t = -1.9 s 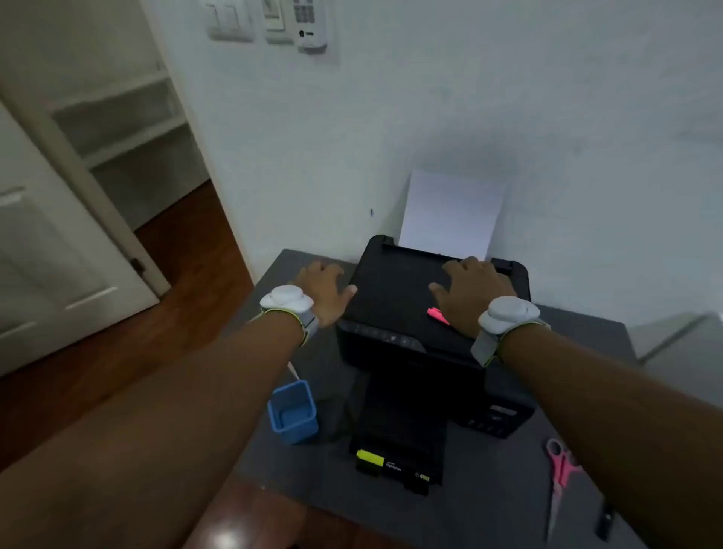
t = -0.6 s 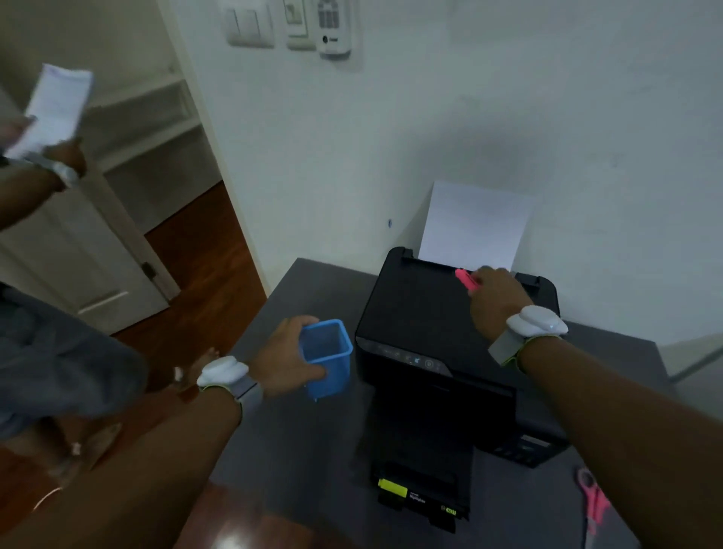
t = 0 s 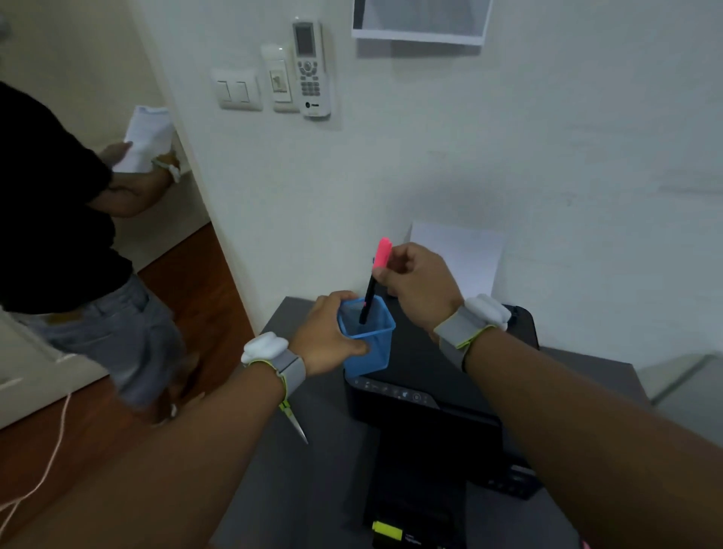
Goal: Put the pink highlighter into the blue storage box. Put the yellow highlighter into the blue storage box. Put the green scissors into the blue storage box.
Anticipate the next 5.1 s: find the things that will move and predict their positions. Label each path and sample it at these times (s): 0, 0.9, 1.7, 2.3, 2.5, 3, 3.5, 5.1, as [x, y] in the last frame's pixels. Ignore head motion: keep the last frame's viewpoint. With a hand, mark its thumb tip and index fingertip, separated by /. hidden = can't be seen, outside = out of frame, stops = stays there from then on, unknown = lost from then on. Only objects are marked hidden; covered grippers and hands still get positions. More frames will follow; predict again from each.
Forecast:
blue mesh storage box: [367, 335] [350, 376] [338, 401] [352, 392] [370, 385] [408, 367] [459, 355] [471, 371]
pink highlighter: [375, 278] [353, 363] stops
yellow highlighter: [409, 538] [409, 538] [389, 519] [421, 292] [403, 312] [530, 341] stops
left hand: [368, 345]/[356, 298] [353, 384]/[344, 334] [342, 403]/[333, 351] [357, 394]/[347, 338] [373, 386]/[364, 330] [412, 368]/[401, 312] [451, 364]/[443, 305] [299, 406]/[296, 417]
right hand: [376, 269]/[382, 263] [394, 461]/[394, 452] [394, 516]/[393, 517] [415, 301]/[416, 287] [402, 317]/[400, 305] [446, 370]/[453, 314] [454, 379]/[466, 331] [468, 396]/[485, 351]

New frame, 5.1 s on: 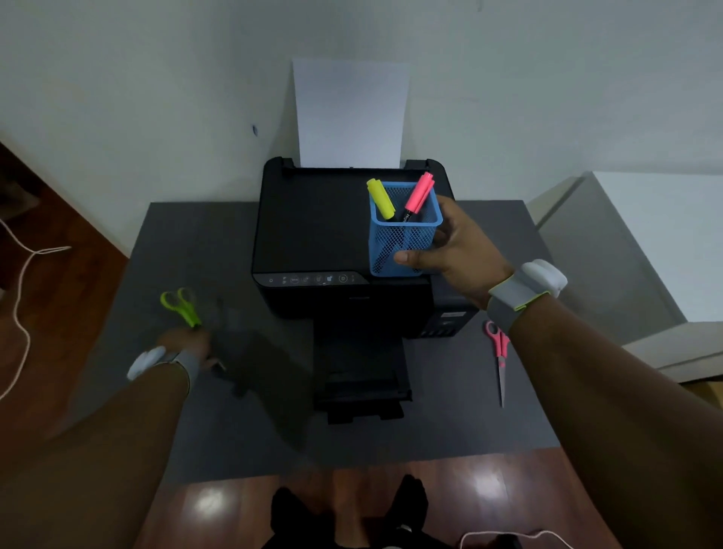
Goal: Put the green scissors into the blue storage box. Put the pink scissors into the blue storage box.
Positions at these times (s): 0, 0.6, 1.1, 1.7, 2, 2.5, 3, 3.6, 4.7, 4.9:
blue mesh storage box: [402, 230] [359, 211] [369, 225] [426, 204] [482, 208] [514, 200] [507, 208] [516, 198] [533, 195] [529, 196]
green scissors: [192, 321] [215, 21] [355, 149] [506, 168] stops
pink scissors: [499, 355] [499, 355] [499, 355] [499, 355] [499, 355] [499, 355] [511, 334] [708, 52] [589, 168] [589, 168]
left hand: [211, 325]/[212, 336] [262, 73]/[248, 36] [377, 151]/[362, 157] [400, 238]/[381, 156] [495, 226]/[465, 165] [524, 210]/[491, 162] [514, 218]/[484, 172] [522, 210]/[496, 154] [540, 205]/[510, 155] [535, 208]/[507, 158]
right hand: [399, 261]/[409, 208] [357, 249]/[363, 185] [366, 255]/[374, 192] [426, 242]/[433, 182] [476, 249]/[483, 190] [517, 314]/[520, 317] [508, 329]/[503, 334] [671, 66]/[660, 71] [569, 258]/[568, 273] [541, 334]/[553, 339]

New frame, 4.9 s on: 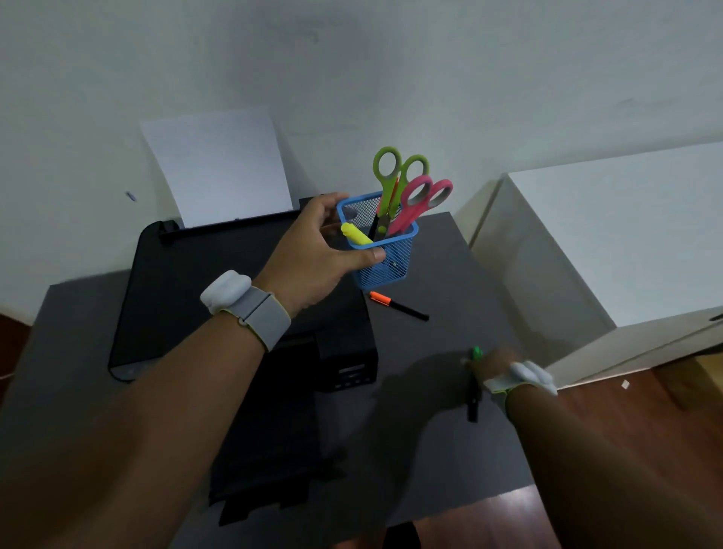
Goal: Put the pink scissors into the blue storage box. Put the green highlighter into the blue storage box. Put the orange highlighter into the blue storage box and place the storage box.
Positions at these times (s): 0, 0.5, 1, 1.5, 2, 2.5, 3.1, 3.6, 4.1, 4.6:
blue mesh storage box: [378, 238] [373, 240] [364, 236] [356, 249] [353, 239] [346, 228] [338, 233] [337, 228] [340, 225] [327, 224]
green highlighter: [474, 384] [472, 339] [440, 58] [354, 178] [343, 211] stops
orange highlighter: [399, 306] [399, 306] [399, 306] [399, 306] [399, 306] [399, 306] [391, 303] [443, 81] [321, 148] outside
left hand: [381, 253]/[351, 199] [377, 253]/[344, 200] [372, 253]/[333, 195] [363, 266]/[326, 205] [361, 254]/[325, 198] [354, 238]/[319, 192] [342, 241]/[303, 200] [347, 237]/[306, 194] [351, 231]/[299, 182] [337, 232]/[284, 179]
right hand: [467, 363]/[486, 365] [469, 327]/[469, 335] [434, 82]/[448, 67] [344, 166]/[364, 143] [399, 118]/[396, 104] [402, 253]/[400, 248] [380, 295]/[394, 304] [439, 85]/[467, 49] [310, 148]/[328, 101] [290, 113]/[303, 67]

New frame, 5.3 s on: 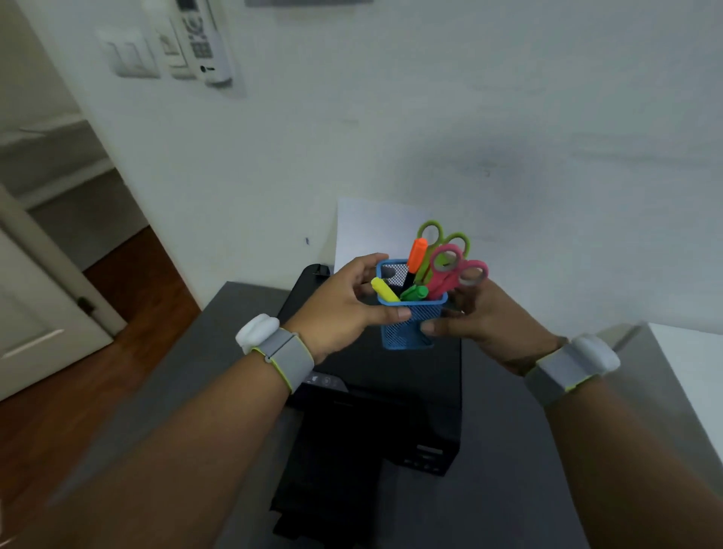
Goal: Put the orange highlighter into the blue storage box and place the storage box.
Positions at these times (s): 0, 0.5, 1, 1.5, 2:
blue mesh storage box: [410, 306] [257, 265] [208, 264] [228, 288] [230, 290]
left hand: [405, 317]/[388, 260] [243, 270]/[247, 230] [200, 270]/[205, 247] [221, 295]/[227, 273] [217, 298]/[221, 278]
right hand: [426, 327]/[417, 284] [269, 277]/[276, 242] [212, 274]/[218, 255] [231, 299]/[235, 284] [236, 306]/[249, 280]

